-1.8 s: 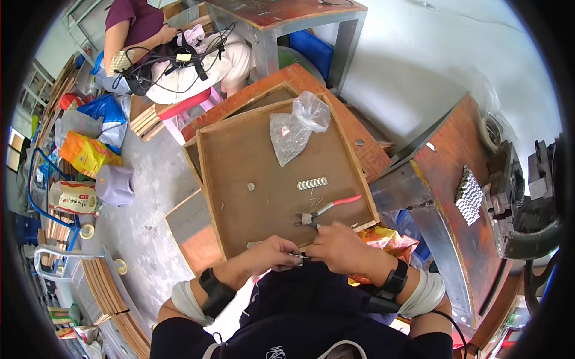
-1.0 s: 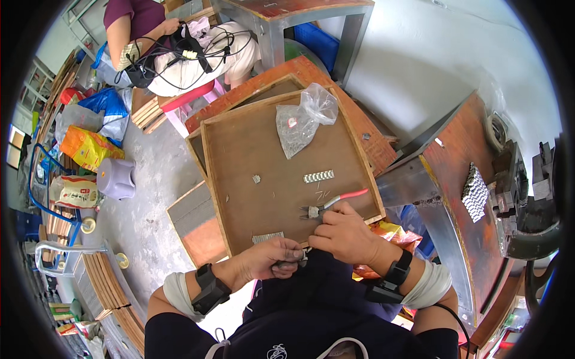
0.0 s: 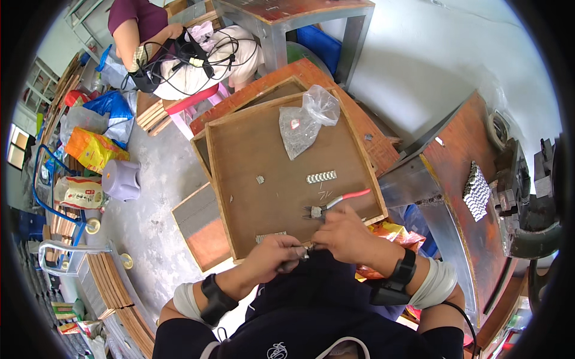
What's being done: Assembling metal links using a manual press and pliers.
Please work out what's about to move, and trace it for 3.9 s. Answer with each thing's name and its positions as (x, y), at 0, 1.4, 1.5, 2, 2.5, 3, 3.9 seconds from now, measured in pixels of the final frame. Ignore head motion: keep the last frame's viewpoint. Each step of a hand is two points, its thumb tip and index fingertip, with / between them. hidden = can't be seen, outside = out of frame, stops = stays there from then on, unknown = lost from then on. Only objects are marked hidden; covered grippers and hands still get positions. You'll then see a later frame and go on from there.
red-handled pliers: (328, 207) (329, 214) (327, 218) (324, 245) (338, 232) (341, 236) (348, 242)
metal link band: (302, 252) (273, 223) (272, 223) (285, 225) (296, 228) stops
left hand: (303, 248)/(300, 257) (280, 226)/(284, 217) (278, 224)/(280, 217) (290, 225)/(290, 216) (297, 229)/(298, 222) (300, 233)/(301, 226) (304, 232)/(307, 227)
right hand: (320, 247)/(320, 244) (347, 237)/(331, 202) (350, 235)/(333, 207) (327, 275)/(320, 256) (355, 243)/(348, 216) (362, 240)/(352, 220) (351, 255)/(350, 227)

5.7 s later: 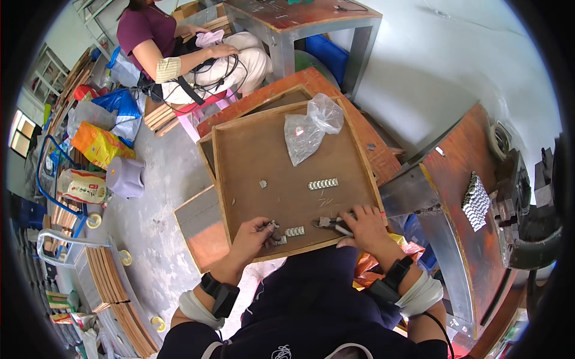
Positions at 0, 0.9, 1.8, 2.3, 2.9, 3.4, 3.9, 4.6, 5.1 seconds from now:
red-handled pliers: (335, 223) (331, 208) stops
metal link band: (270, 226) (286, 234) (292, 236) (290, 235) (289, 234) (294, 236) (290, 241) (298, 240) (298, 241)
left hand: (273, 224)/(278, 225) (287, 237)/(290, 234) (295, 239)/(295, 236) (295, 239)/(294, 233) (295, 237)/(294, 232) (299, 239)/(297, 233) (300, 243)/(299, 237) (307, 246)/(309, 238) (305, 246)/(305, 240)
right hand: (340, 248)/(343, 217) (299, 233)/(298, 225) (302, 235)/(301, 229) (334, 201)/(333, 195) (327, 205)/(328, 202) (306, 231)/(297, 218) (302, 242)/(293, 233) (307, 239)/(303, 229) (305, 237)/(304, 222)

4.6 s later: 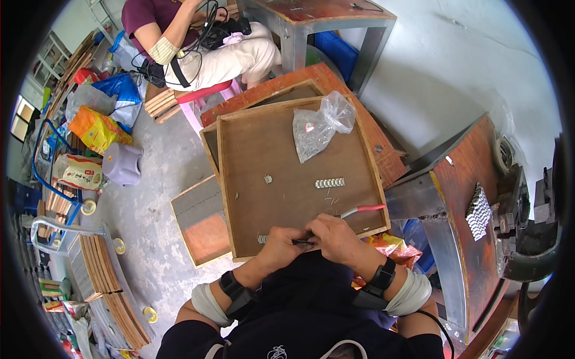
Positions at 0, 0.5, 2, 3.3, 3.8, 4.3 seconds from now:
right hand: (312, 240)/(309, 229) (310, 237)/(310, 222) (317, 239)/(318, 232) (323, 235)/(323, 228) (321, 244)/(321, 240) (322, 239)/(322, 234)

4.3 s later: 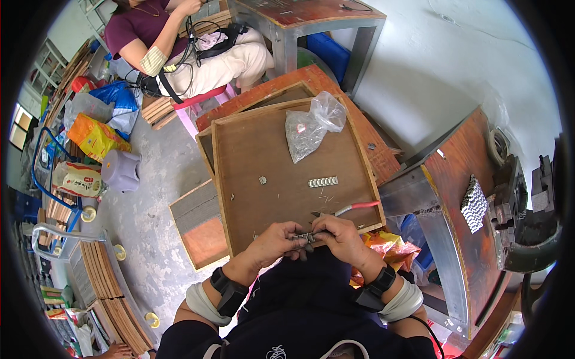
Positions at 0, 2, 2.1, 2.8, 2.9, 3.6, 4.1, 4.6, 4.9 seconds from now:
metal link band: (305, 237) (310, 237) (310, 237) stops
left hand: (306, 240)/(310, 241) (313, 241)/(315, 241) (313, 241)/(315, 241) (317, 240)/(317, 237) (317, 241)/(318, 237) (320, 248)/(320, 241) (319, 248)/(320, 241) (318, 247)/(318, 243) (316, 244)/(317, 243)

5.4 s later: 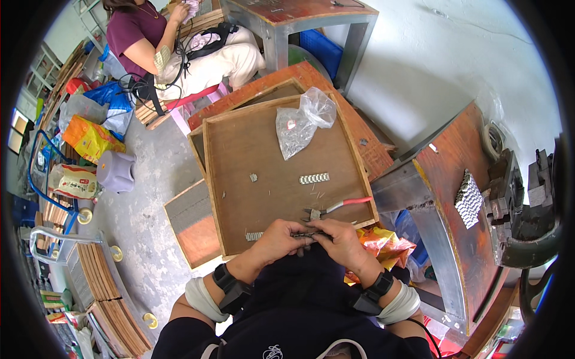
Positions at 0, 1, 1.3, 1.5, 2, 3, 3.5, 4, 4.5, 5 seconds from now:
metal link band: (305, 234) (305, 238) (304, 235) (317, 230) (383, 244) (412, 248) (420, 244) (425, 240) (426, 239) (444, 235)
left hand: (312, 240)/(313, 239) (314, 244)/(313, 243) (314, 242)/(313, 242) (321, 238)/(321, 237) (385, 251)/(382, 251) (408, 250)/(407, 251) (419, 244)/(417, 246) (426, 238)/(425, 240) (427, 236)/(427, 237) (442, 228)/(443, 221)
right hand: (315, 236)/(311, 222) (313, 235)/(315, 231) (316, 234)/(316, 230) (326, 236)/(326, 223) (387, 253)/(384, 245) (414, 252)/(409, 253) (420, 247)/(416, 248) (426, 244)/(425, 243) (426, 241)/(426, 240) (448, 243)/(455, 238)

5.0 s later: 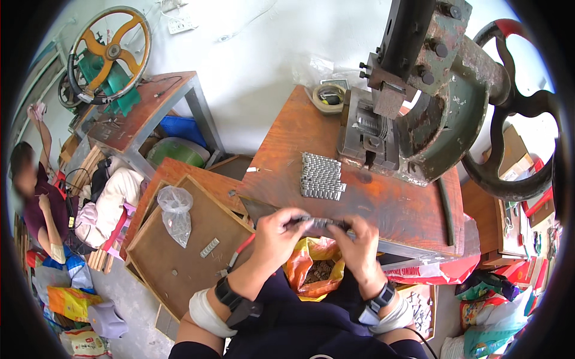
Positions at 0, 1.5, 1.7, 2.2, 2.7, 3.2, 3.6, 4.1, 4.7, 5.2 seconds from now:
metal link band: (322, 223) (317, 205) (323, 204) stops
metal link band: (209, 248) (209, 254) (217, 253) (226, 268) (215, 276) (220, 273) (225, 273) (226, 269) (224, 278) (225, 276)
left hand: (310, 221)/(308, 214) (213, 257)/(213, 247) (218, 260)/(223, 245) (221, 276)/(226, 264) (216, 284)/(222, 268) (215, 282)/(216, 267) (217, 282)/(219, 266) (218, 279)/(218, 266) (225, 280)/(227, 267) (223, 273)/(226, 265)
right hand: (331, 226)/(335, 216) (306, 220)/(304, 217) (306, 226)/(303, 221) (244, 255)/(239, 252) (228, 267)/(221, 261) (240, 264)/(236, 260) (244, 261)/(240, 257) (245, 259)/(240, 253) (234, 276)/(228, 271) (234, 270)/(232, 269)

